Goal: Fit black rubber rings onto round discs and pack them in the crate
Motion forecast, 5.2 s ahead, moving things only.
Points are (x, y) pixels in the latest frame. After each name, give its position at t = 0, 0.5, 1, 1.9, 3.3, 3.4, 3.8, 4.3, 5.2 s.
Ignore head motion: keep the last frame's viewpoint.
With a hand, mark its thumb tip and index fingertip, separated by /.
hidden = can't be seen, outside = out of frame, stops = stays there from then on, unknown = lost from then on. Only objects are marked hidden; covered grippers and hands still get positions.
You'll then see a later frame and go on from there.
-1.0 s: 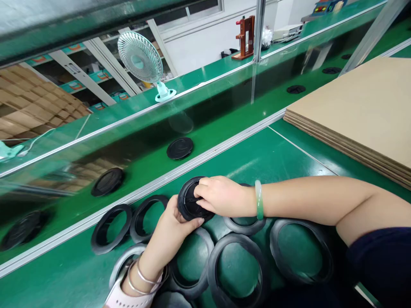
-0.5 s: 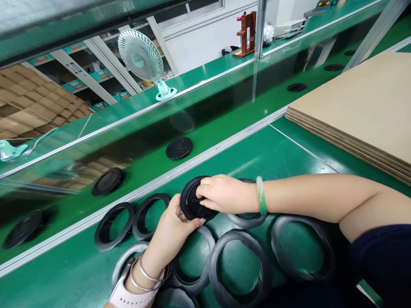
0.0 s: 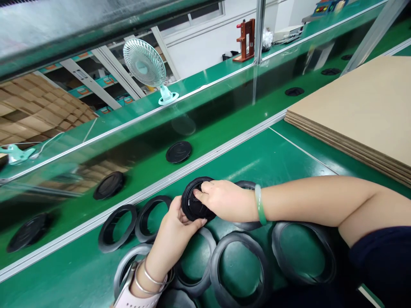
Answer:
black round disc with rubber rim: (200, 199) (196, 201) (198, 210) (230, 120) (219, 124) stops
black rubber ring: (245, 206) (245, 206) (245, 206) (245, 206) (245, 206) (245, 206) (208, 210) (200, 199) (200, 200)
left hand: (206, 218)/(193, 201) (206, 219)/(189, 193) (199, 209)/(195, 199) (216, 237)/(225, 209) (211, 229)/(231, 217) (210, 229)/(225, 222) (208, 220)/(212, 215) (194, 202)/(200, 205) (205, 217)/(195, 204)
right hand: (206, 203)/(198, 196) (199, 183)/(198, 181) (198, 209)/(196, 193) (227, 140)/(226, 127) (211, 186)/(207, 183) (212, 186)/(207, 182) (212, 184)/(207, 181) stops

